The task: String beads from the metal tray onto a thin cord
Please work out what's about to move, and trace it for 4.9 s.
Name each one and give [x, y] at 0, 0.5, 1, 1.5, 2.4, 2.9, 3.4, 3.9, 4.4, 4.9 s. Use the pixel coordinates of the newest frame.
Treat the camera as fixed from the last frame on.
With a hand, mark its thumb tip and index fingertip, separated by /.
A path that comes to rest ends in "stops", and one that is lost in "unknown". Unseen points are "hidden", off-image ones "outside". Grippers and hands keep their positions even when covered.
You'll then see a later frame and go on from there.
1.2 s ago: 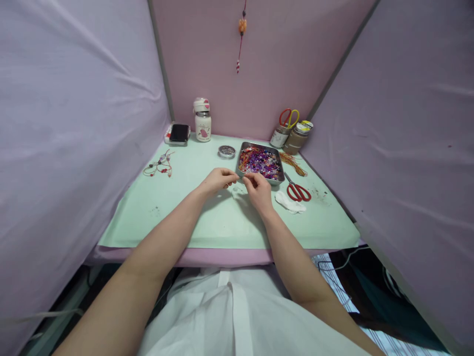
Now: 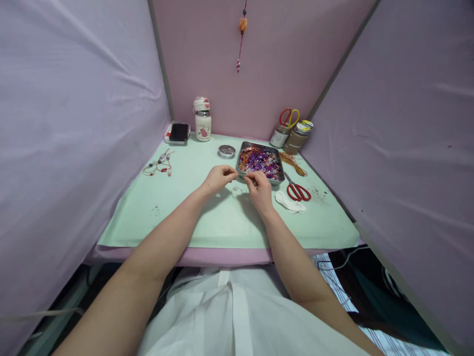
thin cord: [241, 179] [242, 179] [241, 179] [242, 179] [241, 180] [243, 179] [235, 183] [230, 187] [232, 185] [236, 182]
right hand: [247, 177]/[245, 180] [245, 176]/[244, 182] [243, 178]/[242, 183] [243, 179]/[244, 181] [245, 178]/[244, 180] [252, 186]/[248, 182] [241, 185]/[234, 182] [230, 189]/[228, 193] [215, 210]/[212, 211] [238, 181]/[238, 187]

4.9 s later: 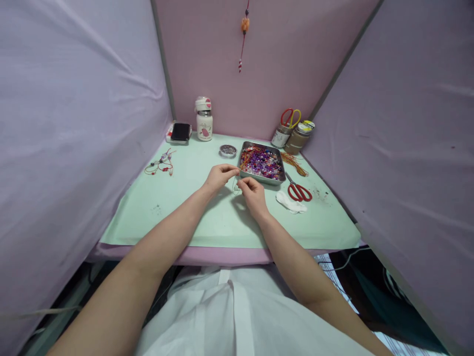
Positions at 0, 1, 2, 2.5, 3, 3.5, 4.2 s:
thin cord: [237, 182] [241, 184] [250, 183] [251, 182] [245, 181] stops
left hand: [240, 171]/[239, 171] [243, 176]/[245, 177] [246, 185]/[247, 187] [248, 185]/[249, 187] [246, 175]/[245, 176] stops
right hand: [239, 181]/[239, 186] [243, 178]/[244, 175] [280, 164]/[279, 167] [275, 166]/[276, 170] [255, 174]/[257, 174] [253, 171]/[250, 172] [247, 176]/[250, 180]

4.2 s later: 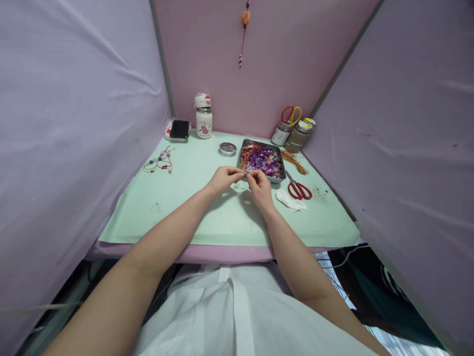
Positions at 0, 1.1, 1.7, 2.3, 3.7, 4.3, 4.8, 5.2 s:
thin cord: [244, 179] [243, 178] [243, 180] [244, 178] [244, 179] [239, 168] stops
left hand: [245, 175]/[247, 175] [243, 170]/[242, 172] [244, 176]/[244, 177] [243, 174]/[244, 174] [244, 176]/[241, 177] [227, 157]/[224, 160] [217, 167]/[218, 168] [215, 168]/[215, 170]
right hand: [248, 174]/[250, 178] [248, 175]/[249, 177] [246, 176]/[247, 176] [248, 175]/[250, 177] [254, 172]/[256, 175] [257, 173]/[254, 175] [282, 170]/[278, 173] [282, 169]/[279, 173]

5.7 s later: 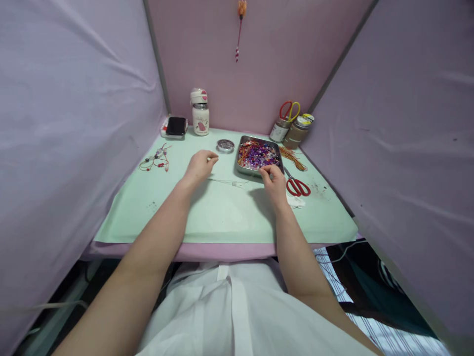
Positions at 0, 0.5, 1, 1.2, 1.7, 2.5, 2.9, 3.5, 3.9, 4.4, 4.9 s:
thin cord: [231, 181] [240, 178] [237, 183] [234, 182] [234, 182] [228, 180] stops
left hand: [218, 160]/[220, 159] [247, 169]/[246, 177] [243, 175]/[243, 177] [242, 174]/[241, 176] [245, 175]/[244, 176] [236, 168]/[235, 170] [235, 166]/[234, 168] [237, 167]/[235, 169] [237, 168]/[235, 170] stops
right hand: [261, 169]/[260, 173] [249, 174]/[249, 179] [250, 173]/[247, 177] [250, 173]/[247, 173] [248, 175]/[247, 178] [263, 153]/[260, 153] [247, 161]/[244, 162] [257, 158]/[255, 153] [267, 164]/[265, 160] [275, 162]/[275, 150] [285, 152]/[281, 146]

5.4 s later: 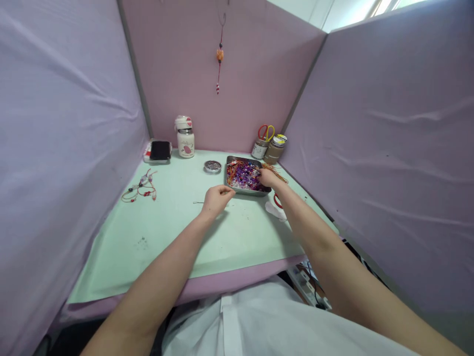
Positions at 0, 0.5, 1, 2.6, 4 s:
right hand: [258, 178]/[255, 174] [242, 182]/[239, 176] [266, 178]/[253, 174] [290, 178]/[293, 176] [261, 181]/[258, 182]

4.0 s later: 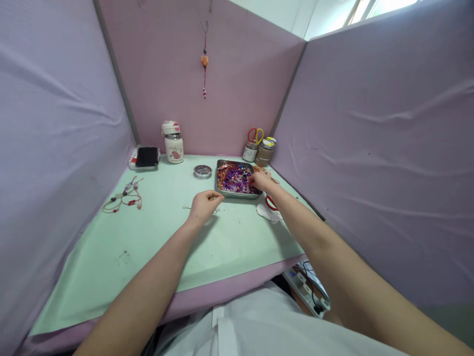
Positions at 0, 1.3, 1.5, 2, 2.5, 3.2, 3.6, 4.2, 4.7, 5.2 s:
right hand: [253, 184]/[249, 185] [248, 183]/[245, 178] [248, 186]/[247, 182] [247, 191]/[249, 188] [246, 193]/[248, 190] [253, 177]/[250, 176] [256, 181]/[252, 182] [238, 186]/[234, 185] [254, 182]/[250, 181] [250, 187]/[250, 187]

